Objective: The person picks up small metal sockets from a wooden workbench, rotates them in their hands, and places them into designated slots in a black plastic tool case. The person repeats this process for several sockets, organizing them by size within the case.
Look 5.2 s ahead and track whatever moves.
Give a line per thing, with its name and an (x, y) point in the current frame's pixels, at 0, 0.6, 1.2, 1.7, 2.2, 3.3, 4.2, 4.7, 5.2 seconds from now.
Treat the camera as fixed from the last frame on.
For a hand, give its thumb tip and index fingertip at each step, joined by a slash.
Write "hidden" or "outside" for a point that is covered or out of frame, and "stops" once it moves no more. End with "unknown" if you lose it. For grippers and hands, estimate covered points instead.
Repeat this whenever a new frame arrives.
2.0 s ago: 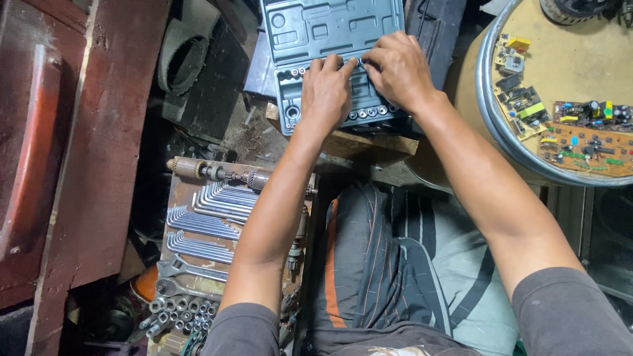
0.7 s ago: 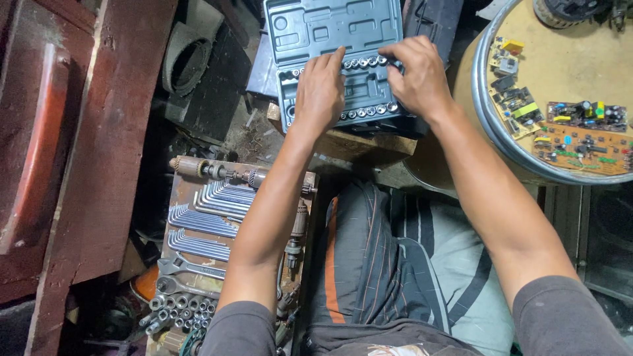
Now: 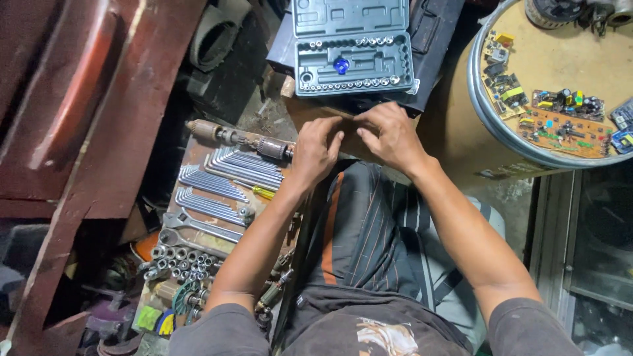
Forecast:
medium chrome socket: (373, 42) (373, 42) (367, 30) (365, 18) (363, 6) (378, 26) hidden hidden (376, 13)
large chrome socket: (389, 41) (389, 41) hidden hidden (385, 25) stops
left hand: (342, 136)/(343, 119) (355, 51)/(353, 34) (358, 24)/(360, 22) (367, 25)/(362, 20) (365, 3)/outside (373, 18)/(374, 8) (372, 12)/(372, 17) (377, 15)/(374, 15) (374, 8)/(367, 5)
right hand: (361, 132)/(358, 119) (382, 48)/(384, 34) (378, 26)/(379, 18) (381, 23)/(382, 19) (383, 19)/(387, 11) (398, 8)/(392, 1) (392, 22)/(388, 10) (392, 21)/(394, 13) (387, 25)/(391, 15)

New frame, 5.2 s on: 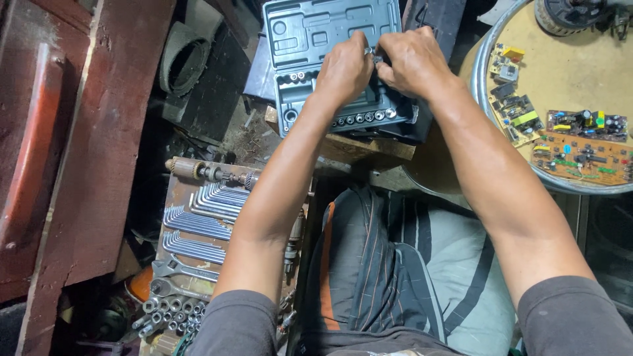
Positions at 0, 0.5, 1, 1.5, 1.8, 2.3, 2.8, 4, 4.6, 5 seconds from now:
left hand: (366, 55)/(359, 51) (363, 50)/(355, 43) (365, 51)/(355, 45) (364, 52)/(356, 45) (365, 53)/(357, 47) (364, 56)/(357, 47) (364, 56)/(359, 47) (371, 57)/(371, 55) (365, 62)/(370, 60) (364, 63)/(367, 54)
right hand: (382, 69)/(386, 59) (375, 65)/(377, 52) (378, 67)/(380, 55) (377, 65)/(381, 59) (377, 65)/(377, 56) (379, 69)/(377, 56) (378, 70)/(378, 57) (395, 63)/(391, 51) stops

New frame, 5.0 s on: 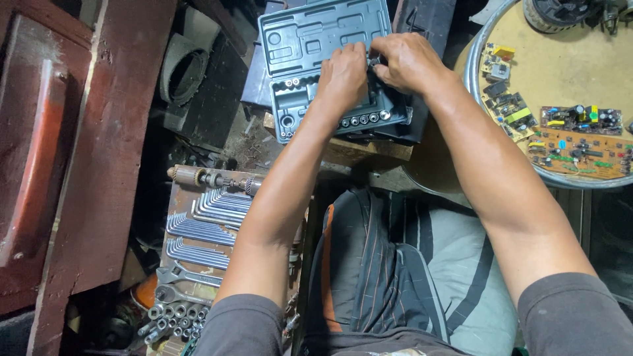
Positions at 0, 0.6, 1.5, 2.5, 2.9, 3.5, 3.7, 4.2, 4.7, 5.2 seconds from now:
left hand: (356, 67)/(358, 59) (357, 56)/(353, 52) (357, 58)/(353, 51) (359, 68)/(361, 60) (355, 68)/(360, 61) (355, 71)/(360, 58) (354, 73)/(361, 59) (341, 71)/(359, 56) (362, 70)/(360, 59) (353, 70)/(359, 56)
right hand: (385, 67)/(379, 51) (372, 75)/(368, 56) (372, 76)/(377, 73) (377, 64)/(374, 55) (381, 70)/(379, 68) (383, 66)/(374, 49) (382, 68)/(372, 51) (400, 63)/(379, 42) (381, 67)/(376, 57) (382, 68)/(376, 54)

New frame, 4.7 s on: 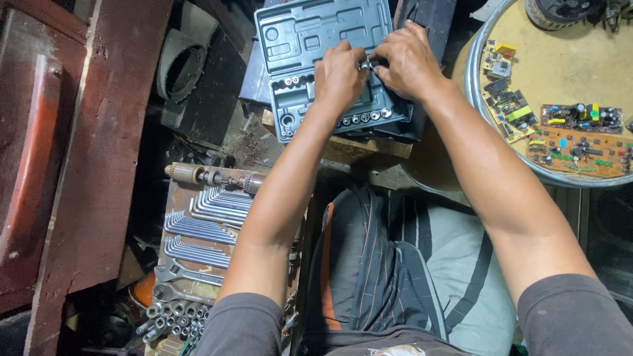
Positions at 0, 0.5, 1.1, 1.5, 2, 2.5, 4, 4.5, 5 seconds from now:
left hand: (361, 71)/(359, 60) (353, 71)/(359, 57) (339, 64)/(354, 46) (332, 85)/(343, 70) (327, 223)/(331, 213) (289, 299)/(291, 287) (252, 309)/(251, 302) (272, 295)/(265, 290) (277, 284)/(271, 284)
right hand: (381, 68)/(376, 58) (382, 69)/(376, 55) (406, 61)/(393, 44) (406, 90)/(399, 73) (360, 203)/(351, 190) (306, 291)/(298, 282) (278, 309)/(269, 302) (276, 301)/(266, 294) (278, 301)/(270, 294)

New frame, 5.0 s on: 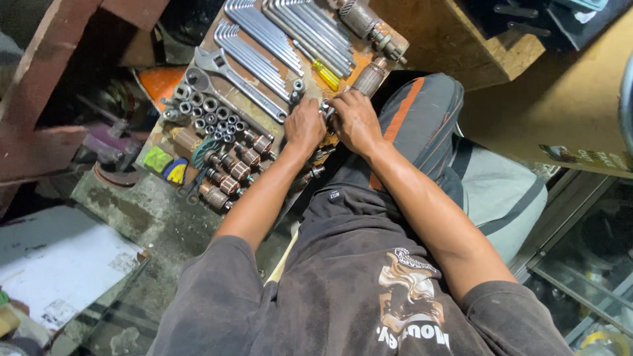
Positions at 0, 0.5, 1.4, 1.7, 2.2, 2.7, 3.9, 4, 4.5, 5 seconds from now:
small chrome socket: (327, 109) (324, 114) (476, 134) (519, 154) (549, 168) (555, 152) outside outside outside outside
left hand: (322, 115)/(315, 112) (323, 117)/(320, 112) (473, 136)/(466, 119) (512, 152)/(512, 142) (520, 155)/(519, 152) (559, 157)/(551, 137) outside outside outside outside
right hand: (332, 117)/(329, 105) (333, 126)/(330, 109) (464, 140)/(485, 127) (508, 164)/(535, 147) (549, 185)/(608, 155) (538, 161)/(577, 141) outside outside outside outside

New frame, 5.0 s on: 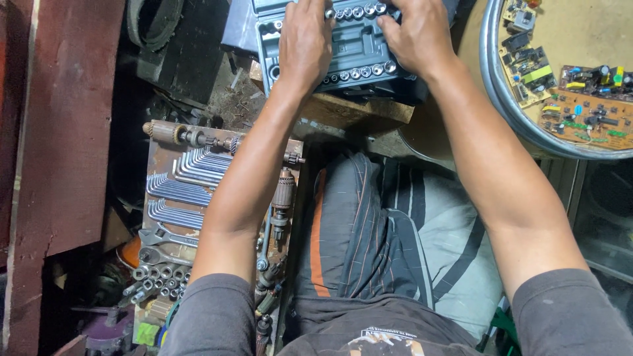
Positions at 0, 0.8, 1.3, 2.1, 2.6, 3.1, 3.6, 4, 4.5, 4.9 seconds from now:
small chrome socket: (329, 14) (345, 8) (344, 5) (356, 10) (357, 8) outside (342, 5) outside (336, 7) (337, 6)
left hand: (328, 14)/outside (344, 15)/outside (341, 11)/outside (354, 12)/outside (353, 11)/outside (350, 3)/outside (343, 11)/outside outside (339, 13)/outside (339, 12)/outside
right hand: (385, 15)/(384, 3) (375, 16)/outside (366, 13)/outside (382, 7)/outside (382, 16)/(383, 4) outside/(412, 1) outside/(394, 2) outside/(388, 3) (374, 9)/(374, 1) (375, 13)/outside

